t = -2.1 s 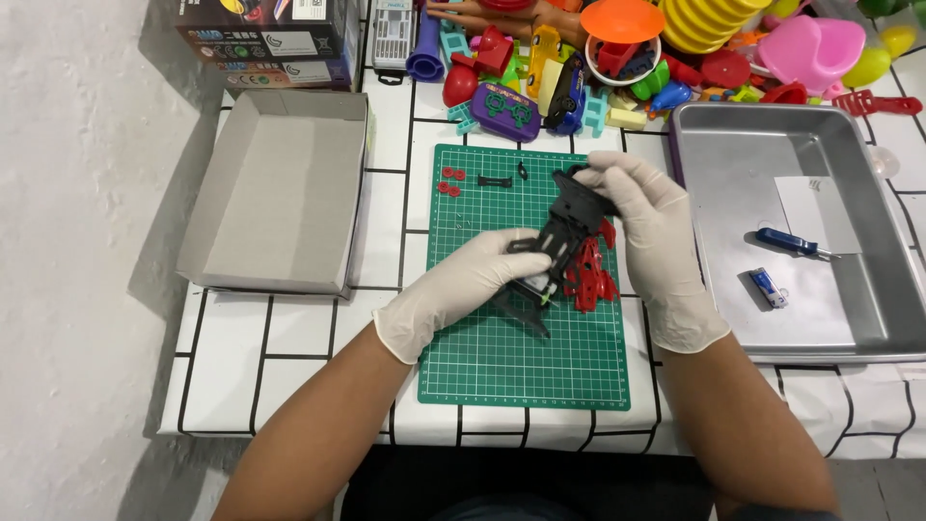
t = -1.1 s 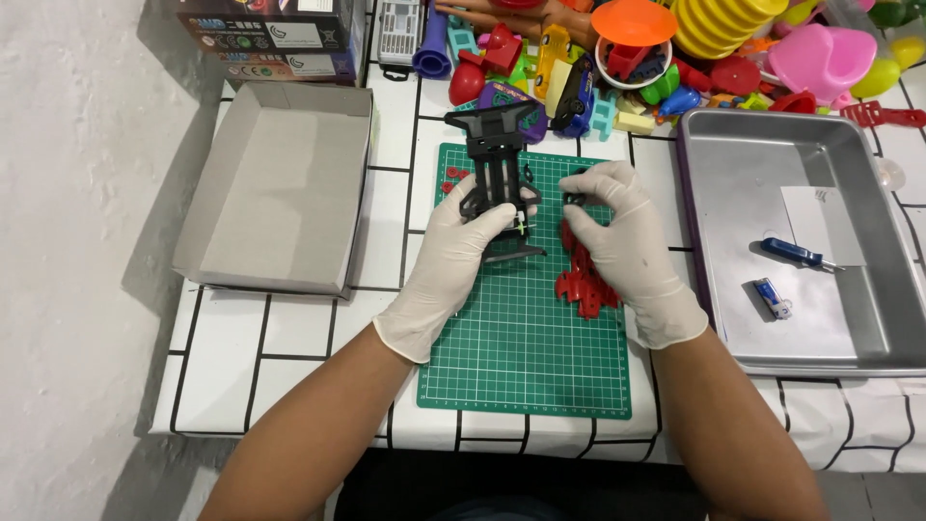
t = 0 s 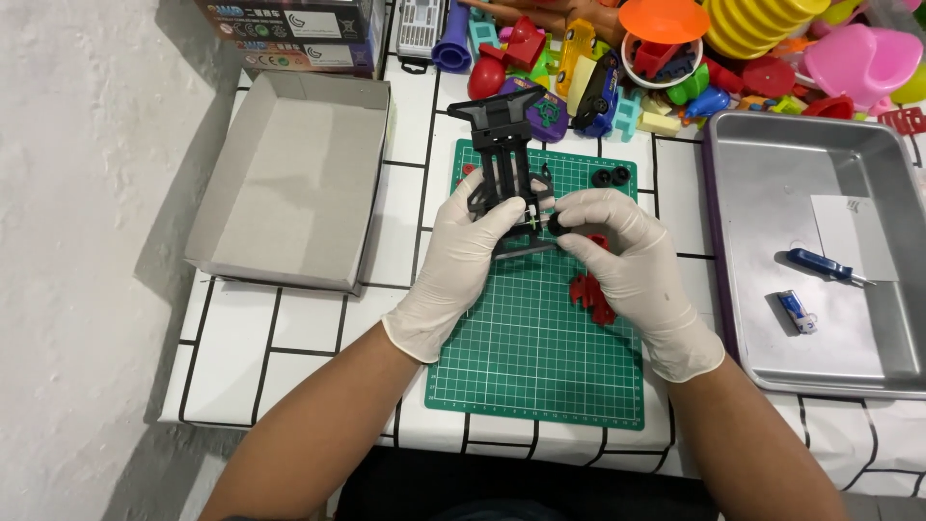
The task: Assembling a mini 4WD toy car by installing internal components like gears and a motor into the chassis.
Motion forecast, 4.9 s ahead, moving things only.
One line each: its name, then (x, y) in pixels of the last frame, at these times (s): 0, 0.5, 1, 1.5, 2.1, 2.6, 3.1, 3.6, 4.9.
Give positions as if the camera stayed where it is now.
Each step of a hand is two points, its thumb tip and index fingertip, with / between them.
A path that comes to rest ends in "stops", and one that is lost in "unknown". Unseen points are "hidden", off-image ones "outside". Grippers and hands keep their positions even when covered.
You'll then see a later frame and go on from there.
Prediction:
black toy car chassis: (506, 174) (514, 178) (514, 179) (518, 180) (529, 183) (531, 189) (535, 190) (535, 192) (533, 184)
left hand: (538, 199)/(526, 161) (532, 205)/(523, 167) (532, 205)/(523, 167) (535, 209)/(527, 172) (543, 212)/(536, 172) (544, 216)/(539, 175) (543, 220)/(542, 187) (543, 222)/(542, 192) (553, 220)/(540, 185)
right hand: (554, 238)/(560, 219) (561, 229)/(562, 202) (564, 229)/(563, 201) (560, 230)/(558, 204) (566, 236)/(562, 214) (563, 239)/(562, 218) (563, 241)/(563, 222) (561, 244)/(561, 225) (572, 235)/(574, 205)

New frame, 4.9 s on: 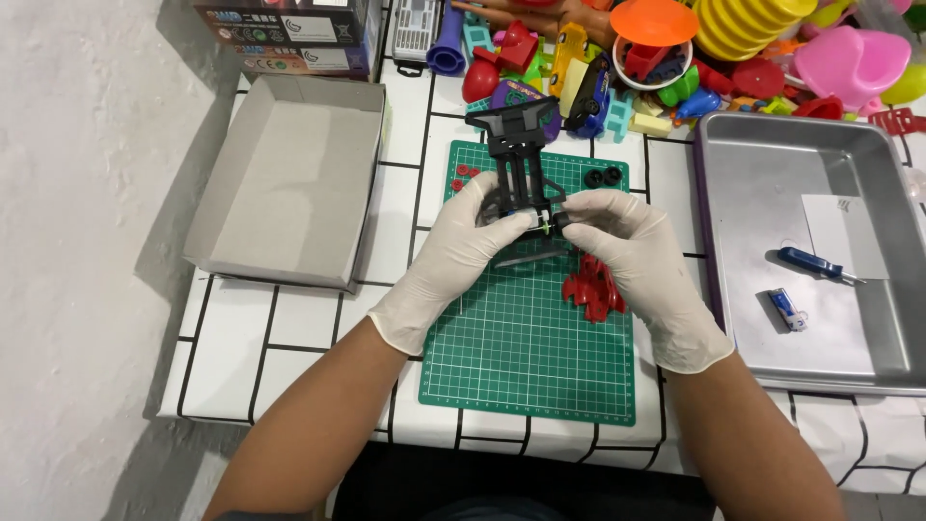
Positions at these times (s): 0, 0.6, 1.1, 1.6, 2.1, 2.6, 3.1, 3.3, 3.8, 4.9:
black toy car chassis: (521, 182) (515, 184) (515, 183) (520, 186) (548, 248) stops
black toy wheel: (560, 223) (556, 228) (555, 227) (557, 232) (558, 301) stops
left hand: (540, 217)/(529, 184) (535, 218)/(524, 185) (537, 217)/(525, 185) (535, 221)/(526, 186) (558, 281)/(546, 224) (561, 291)/(547, 229) (554, 284)/(535, 222) (556, 284)/(537, 219) (561, 287)/(541, 222) (554, 283)/(538, 220)
right hand: (560, 232)/(562, 204) (582, 213)/(564, 228) (591, 235)/(557, 213) (596, 236)/(564, 233) (575, 219)/(585, 162) (564, 233)/(558, 172) (568, 230)/(554, 179) (566, 231)/(555, 185) (566, 232)/(561, 220) (573, 228)/(563, 217)

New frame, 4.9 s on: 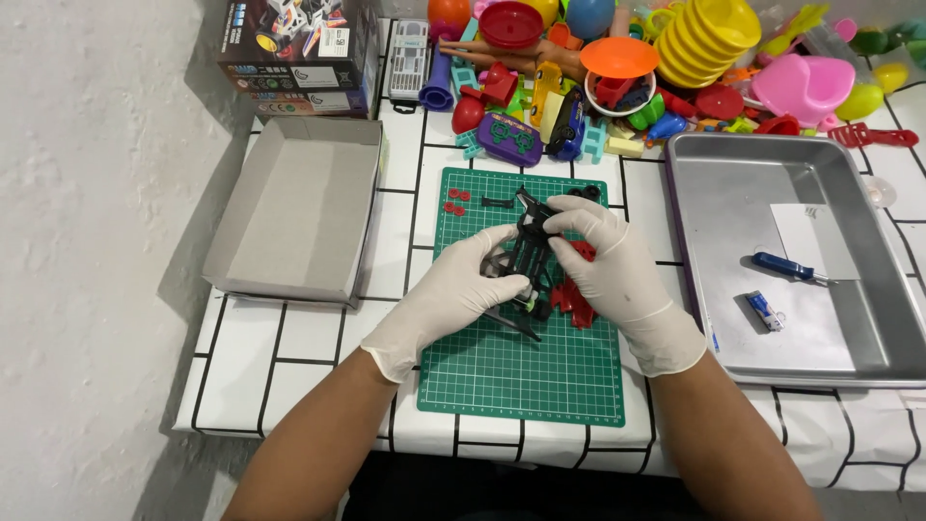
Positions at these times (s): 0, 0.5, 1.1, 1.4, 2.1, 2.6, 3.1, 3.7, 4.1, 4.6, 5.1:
black toy car chassis: (528, 260) (532, 259) (531, 259) (517, 254) (512, 269) (513, 271) (508, 275) (507, 274) (510, 276) (509, 288) (509, 288)
left hand: (537, 286)/(523, 232) (544, 287)/(527, 231) (544, 284)/(527, 232) (520, 270)/(499, 227) (514, 285)/(493, 250) (512, 286)/(488, 263) (510, 287)/(485, 268) (509, 290)/(485, 263) (507, 281)/(485, 254) (521, 247)/(514, 220) (544, 264)/(540, 274)
right hand: (555, 239)/(545, 229) (551, 244)/(542, 193) (552, 241)/(541, 189) (580, 221)/(567, 181) (590, 216)/(577, 209) (561, 254)/(533, 253) (541, 280)/(521, 259) (541, 292)/(516, 258) (547, 272)/(525, 254) (543, 262)/(513, 203) (521, 287)/(502, 211)

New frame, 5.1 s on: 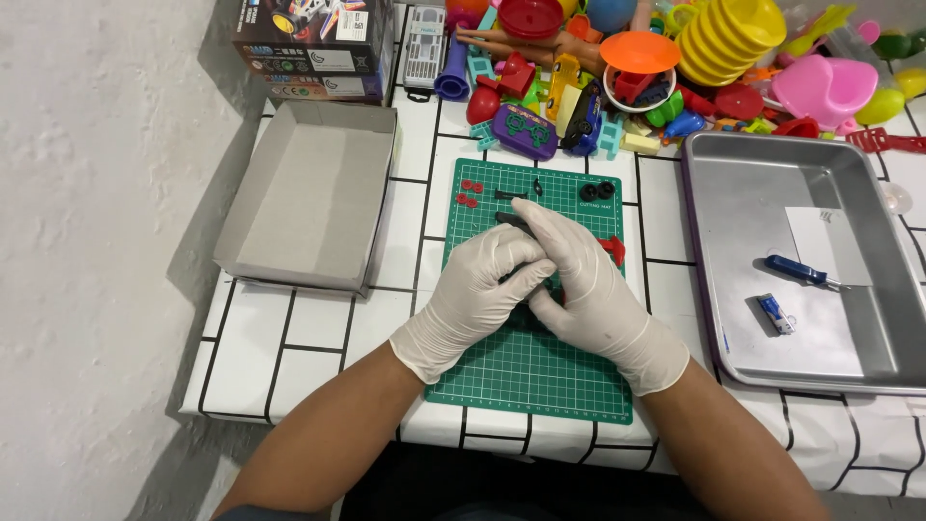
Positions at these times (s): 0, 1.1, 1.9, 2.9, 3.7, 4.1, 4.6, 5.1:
left hand: (559, 258)/(554, 268) (427, 249)/(421, 130) (434, 230)/(486, 185) (466, 206)/(461, 248) (471, 279)/(457, 286) (464, 277)/(461, 289) (586, 203)/(582, 204) (602, 171)/(607, 167)
right hand: (533, 280)/(519, 202) (631, 211)/(700, 152) (691, 195)/(742, 150) (651, 193)/(647, 245) (659, 190)/(651, 241) (657, 191)/(652, 243) (601, 204)/(585, 195) (629, 185)/(636, 170)

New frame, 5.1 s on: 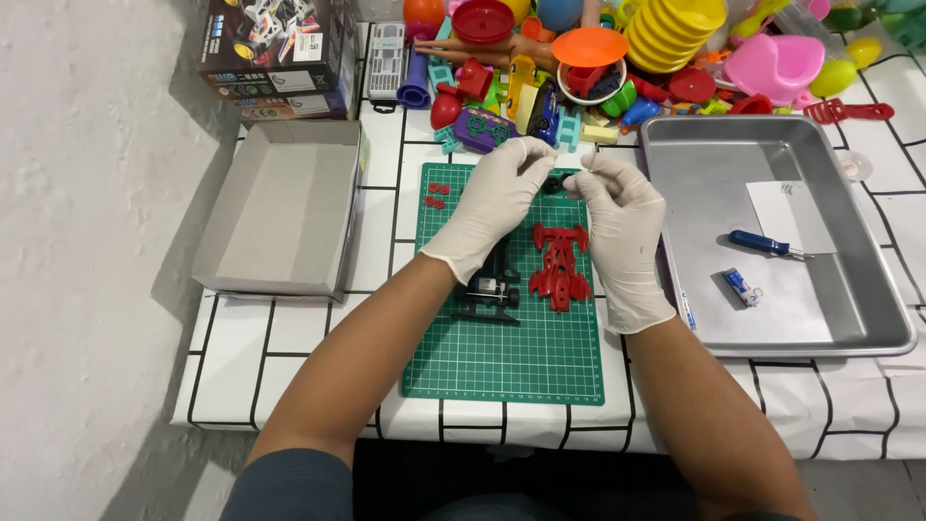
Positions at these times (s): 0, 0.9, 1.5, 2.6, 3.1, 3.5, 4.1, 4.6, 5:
black toy wheel: (551, 184) (494, 169) (492, 202) (494, 220) (499, 219) (504, 210) (480, 201) (519, 221) (567, 184)
thin metal axle rod: (566, 165) (549, 187) (507, 211) (502, 219) (505, 219) (513, 211) (522, 192) (530, 176) (537, 163)
left hand: (552, 160)/(557, 156) (499, 183)/(495, 148) (476, 204)/(487, 178) (491, 220)/(490, 199) (498, 224)/(492, 203) (502, 215)/(498, 193) (480, 208)/(472, 175) (504, 220)/(512, 186) (468, 224)/(454, 232)
right hand: (577, 171)/(582, 156) (551, 189)/(548, 163) (521, 222)/(512, 213) (520, 220)/(507, 220) (522, 224)/(512, 224) (529, 217)/(520, 214) (546, 192)/(543, 180) (501, 228)/(518, 189) (549, 187)/(568, 163)

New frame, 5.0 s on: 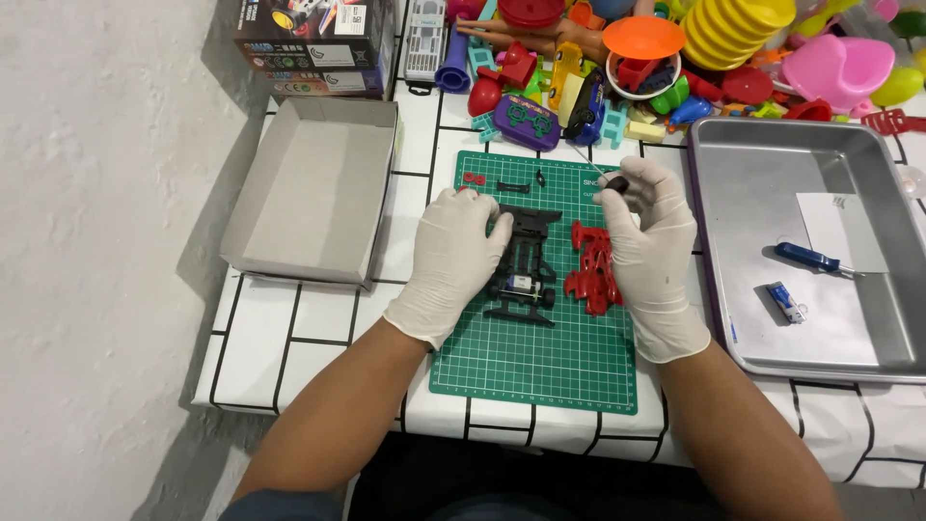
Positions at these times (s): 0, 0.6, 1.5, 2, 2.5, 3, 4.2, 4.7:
black toy car chassis: (522, 265) (529, 263) (527, 242) (526, 226) (528, 226) (522, 229) (525, 238) (542, 244)
black toy wheel: (548, 297) (548, 295) (544, 285) (542, 272) (540, 273) (545, 272) (551, 282) (571, 287)
black toy wheel: (616, 185) (625, 186) (627, 191) (618, 197) (610, 197) (581, 199) (569, 206) (572, 211)
thin metal axle rod: (590, 162) (594, 172) (593, 184) (587, 193) (577, 197) (558, 199) hidden hidden
left hand: (508, 220)/(491, 228) (516, 239)/(498, 252) (518, 221)/(504, 203) (513, 200)/(504, 183) (516, 200)/(507, 180) (513, 204)/(504, 183) (530, 207)/(520, 191) (546, 222)/(535, 208)
right hand: (602, 188)/(624, 164) (618, 188)/(619, 168) (628, 191)/(622, 175) (617, 193)/(608, 183) (610, 194)/(600, 179) (581, 201)/(578, 183) (563, 212)/(571, 196) (559, 227)/(581, 189)

